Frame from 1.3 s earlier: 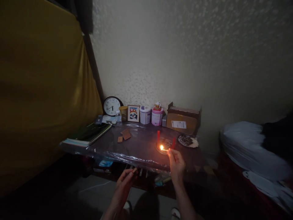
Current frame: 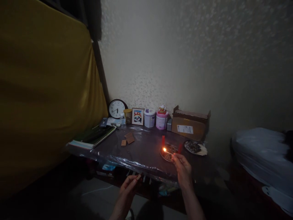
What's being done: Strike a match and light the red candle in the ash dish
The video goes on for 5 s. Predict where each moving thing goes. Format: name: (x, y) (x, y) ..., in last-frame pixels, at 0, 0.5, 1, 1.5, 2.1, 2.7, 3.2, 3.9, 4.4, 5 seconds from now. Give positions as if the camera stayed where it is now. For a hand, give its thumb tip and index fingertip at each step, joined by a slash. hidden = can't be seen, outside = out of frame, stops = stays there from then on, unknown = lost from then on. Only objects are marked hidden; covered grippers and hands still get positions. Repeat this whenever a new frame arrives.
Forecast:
wooden match: (169, 153) (170, 150) (176, 141) (172, 137) (170, 136) (168, 136) stops
small brown matchbox: (139, 177) (139, 174) (150, 151) (149, 150) (147, 150) stops
left hand: (135, 179)/(137, 178) (137, 176)/(139, 175) (148, 152)/(149, 152) (146, 150)/(148, 150) (144, 150)/(146, 151) stops
right hand: (173, 156)/(174, 155) (175, 153)/(175, 152) (180, 144)/(181, 144) (175, 140)/(176, 140) (173, 139)/(174, 138) (172, 138)/(172, 139) stops

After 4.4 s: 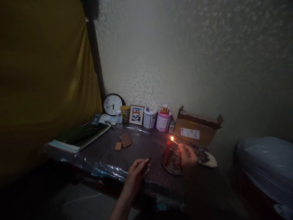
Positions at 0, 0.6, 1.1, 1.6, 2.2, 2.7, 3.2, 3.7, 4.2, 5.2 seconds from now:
wooden match: (175, 142) (175, 142) (173, 143) (173, 143) (173, 142) (173, 143) (172, 143) (173, 143) (172, 144) (183, 143)

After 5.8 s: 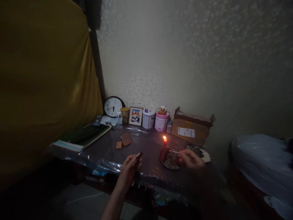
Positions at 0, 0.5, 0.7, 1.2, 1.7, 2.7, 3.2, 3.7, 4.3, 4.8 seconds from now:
wooden match: (175, 152) (173, 163) (177, 163) (177, 168) (178, 173) (204, 162) hidden hidden hidden hidden
small brown matchbox: (138, 156) (140, 158) (140, 158) (141, 159) (141, 160) (144, 160) (144, 160) (145, 160) (155, 172) (158, 177)
left hand: (136, 157)/(136, 157) (137, 159)/(137, 159) (138, 160)/(137, 159) (138, 161)/(138, 160) (139, 160)/(139, 160) (142, 161)/(142, 160) (142, 160)/(142, 160) (143, 160)/(142, 159) (153, 174)/(153, 173) (157, 181)/(156, 179)
right hand: (181, 151)/(180, 155) (177, 161)/(177, 164) (182, 161)/(182, 165) (184, 169)/(184, 173) (185, 171)/(186, 175) (209, 165)/(208, 165) unknown

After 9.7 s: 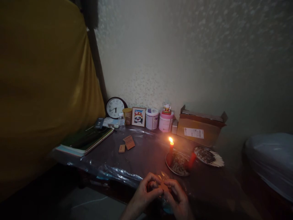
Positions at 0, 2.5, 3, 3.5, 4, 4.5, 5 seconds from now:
small brown matchbox: (163, 185) hidden hidden (159, 185) (158, 182) stops

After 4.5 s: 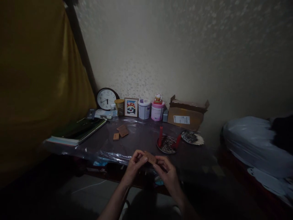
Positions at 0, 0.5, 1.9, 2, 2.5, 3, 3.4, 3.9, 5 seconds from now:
small brown matchbox: (150, 158) (150, 157) (152, 157) (151, 157) (151, 161) (153, 165) (154, 166) (152, 162) (151, 160)
left hand: (147, 158)/(145, 157) (146, 158)/(145, 157) (147, 157)/(144, 156) (147, 158)/(144, 155) (150, 161)/(147, 158) (152, 164)/(148, 160) (153, 167)/(150, 161) (150, 162)/(146, 158) (145, 155)/(146, 153)
right hand: (155, 164)/(155, 159) (156, 164)/(156, 159) (159, 165)/(158, 162) (158, 166)/(157, 164) (158, 167)/(157, 169) (157, 171)/(156, 172) (161, 172)/(159, 175) (161, 172)/(161, 174) (158, 165)/(160, 166)

